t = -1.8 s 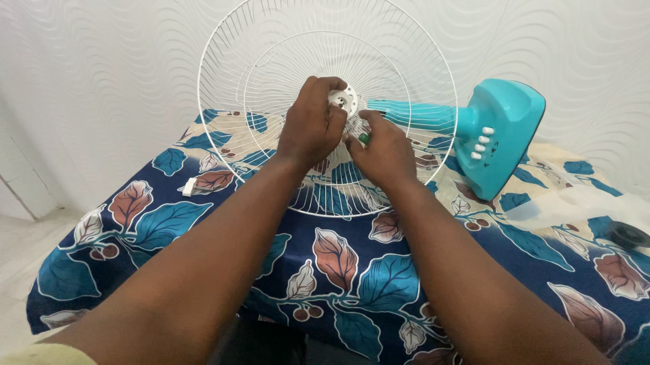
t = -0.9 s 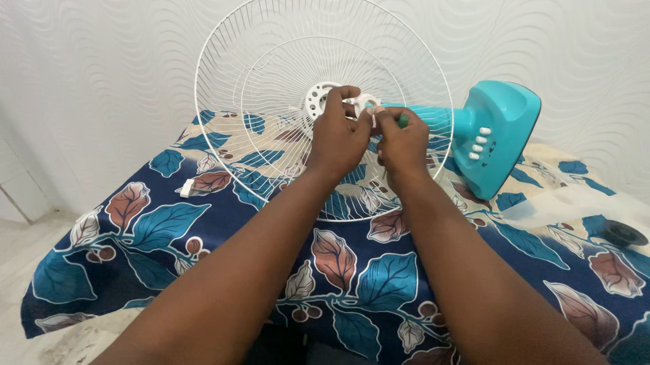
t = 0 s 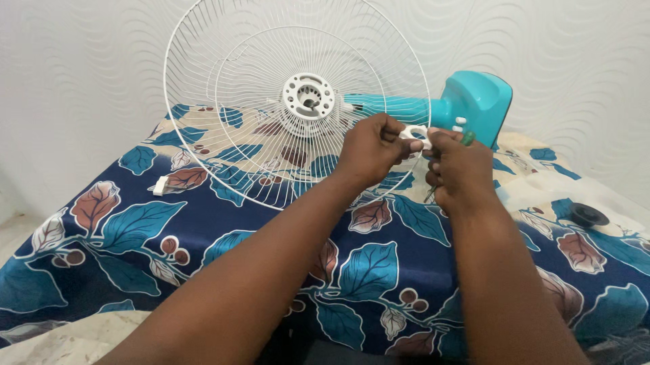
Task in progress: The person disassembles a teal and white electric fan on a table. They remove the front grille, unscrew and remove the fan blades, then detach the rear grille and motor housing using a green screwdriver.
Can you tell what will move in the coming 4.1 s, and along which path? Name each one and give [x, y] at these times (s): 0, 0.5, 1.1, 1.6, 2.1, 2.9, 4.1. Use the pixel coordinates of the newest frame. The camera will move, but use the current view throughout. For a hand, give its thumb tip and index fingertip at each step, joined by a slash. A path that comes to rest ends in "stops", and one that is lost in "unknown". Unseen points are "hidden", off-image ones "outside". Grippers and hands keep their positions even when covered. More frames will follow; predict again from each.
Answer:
white plastic ring nut: [415, 137] [460, 160] [511, 184] [554, 198] [564, 219] [570, 231] [570, 231]
green screwdriver: [465, 142] [509, 162] [561, 187] [601, 207] [625, 215] [484, 149] [403, 202]
left hand: [421, 143]/[404, 135] [452, 157]/[442, 159] [494, 203]/[491, 181] [493, 215]/[487, 196] [491, 215]/[484, 201] [415, 134]/[410, 132] [315, 98]/[298, 97]
right hand: [432, 133]/[432, 132] [474, 161]/[462, 156] [529, 182]/[523, 181] [573, 206]/[575, 213] [566, 247]/[583, 235] [469, 142]/[467, 150] [404, 154]/[394, 150]

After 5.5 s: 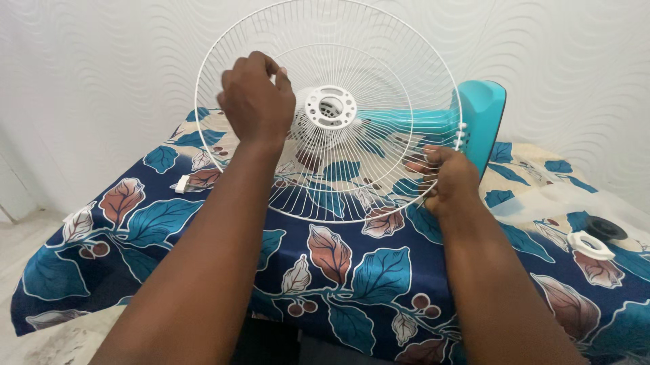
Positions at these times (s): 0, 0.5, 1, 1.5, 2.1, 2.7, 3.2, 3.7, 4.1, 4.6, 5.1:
green screwdriver: hidden hidden hidden hidden hidden hidden hidden hidden [396, 135] [356, 139] [355, 138]
white wire fan grille: [330, 106] [375, 83] [466, 87] [585, 116] [631, 164] [586, 188] [582, 188] [577, 187] stops
left hand: [278, 75]/[269, 74] [246, 79]/[245, 78] [345, 79]/[354, 83] [512, 108]/[499, 112] [526, 145]/[512, 154] [399, 139]/[402, 147] [350, 129]/[357, 145] [320, 128]/[332, 140] [322, 122]/[329, 139] [324, 127]/[326, 132] [313, 125]/[317, 127]
right hand: [435, 155]/[425, 147] [513, 119]/[498, 122] [611, 161]/[580, 159] outside outside outside outside unknown

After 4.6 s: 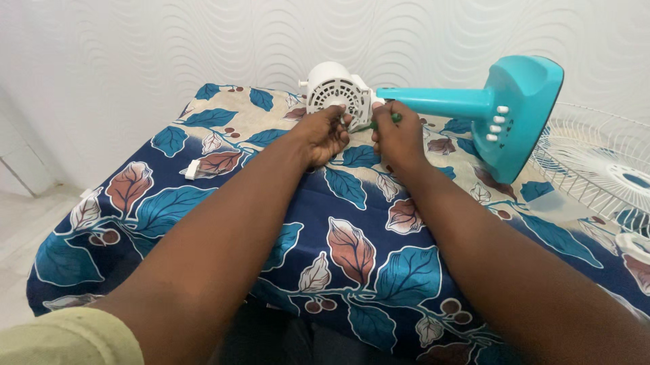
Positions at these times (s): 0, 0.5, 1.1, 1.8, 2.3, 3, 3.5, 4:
green screwdriver: [380, 122] [378, 120] [365, 119] [365, 117] [366, 113] [366, 114] [370, 115] [357, 131]
left hand: [343, 107]/[345, 113] [332, 105]/[336, 107] [326, 108]/[330, 115] [323, 100]/[342, 117] [321, 100]/[344, 115] [316, 98]/[342, 116] [306, 115]/[335, 124] [308, 121]/[295, 118]
right hand: [376, 106]/[374, 120] [370, 117]/[373, 118] [362, 119]/[369, 117] [357, 118]/[366, 116] [361, 111]/[367, 109] [359, 109]/[365, 107] [364, 112]/[370, 112] [357, 130]/[360, 128]

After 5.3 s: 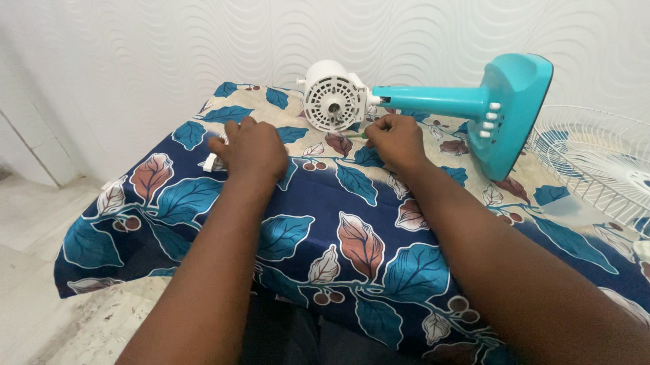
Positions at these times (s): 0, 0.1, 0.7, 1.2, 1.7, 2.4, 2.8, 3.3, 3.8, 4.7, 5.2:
green screwdriver: [364, 135] [363, 135] [365, 127] [347, 128] [335, 133] [325, 130] [333, 133] [331, 126] [330, 125] [334, 121] [334, 126]
left hand: [271, 147]/[266, 141] [255, 151]/[250, 143] [296, 105]/[287, 100] [324, 113]/[327, 123] [327, 116]/[333, 126] [329, 116]/[327, 125] [330, 111]/[330, 126] [326, 113]/[332, 122] [325, 115]/[331, 122] [329, 108]/[335, 119] [336, 106]/[334, 124]
right hand: [369, 131]/[370, 134] [369, 131]/[370, 134] [371, 126]/[373, 126] [354, 135]/[363, 134] [347, 133]/[351, 138] [347, 131]/[350, 139] [340, 134]/[345, 142] [328, 139]/[341, 143] [329, 137]/[341, 144] [329, 132]/[340, 147] [349, 108]/[343, 130]

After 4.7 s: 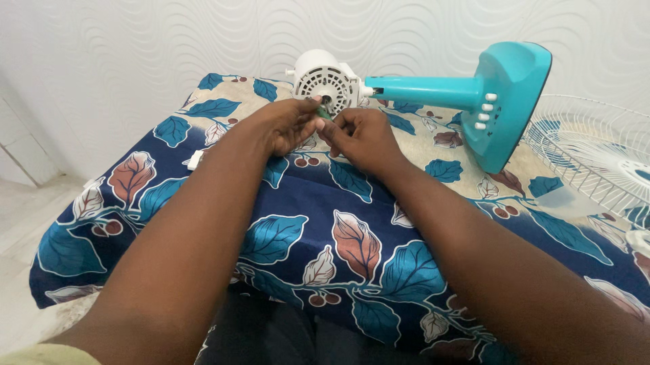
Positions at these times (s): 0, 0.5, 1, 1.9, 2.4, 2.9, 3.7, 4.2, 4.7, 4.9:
right hand: [318, 125]/[330, 141] [339, 100]/[332, 124] [330, 103]/[329, 126] [331, 109]/[333, 123] [343, 101]/[336, 119] [340, 103]/[331, 123] [330, 113]/[323, 122] [322, 111]/[329, 118] [324, 114]/[322, 120] [327, 112]/[319, 120]

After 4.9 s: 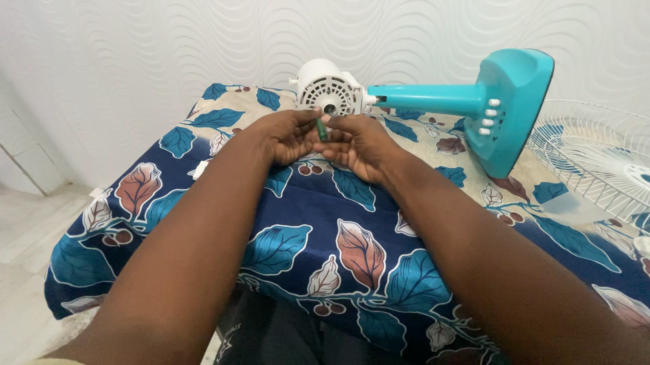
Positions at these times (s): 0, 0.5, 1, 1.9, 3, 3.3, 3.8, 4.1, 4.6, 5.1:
green screwdriver: [321, 129] [323, 128] [322, 129] [323, 130] [319, 129] [320, 127] [330, 136] stops
left hand: [317, 109]/[324, 119] [313, 109]/[323, 118] [313, 110]/[324, 118] [313, 110]/[321, 117] stops

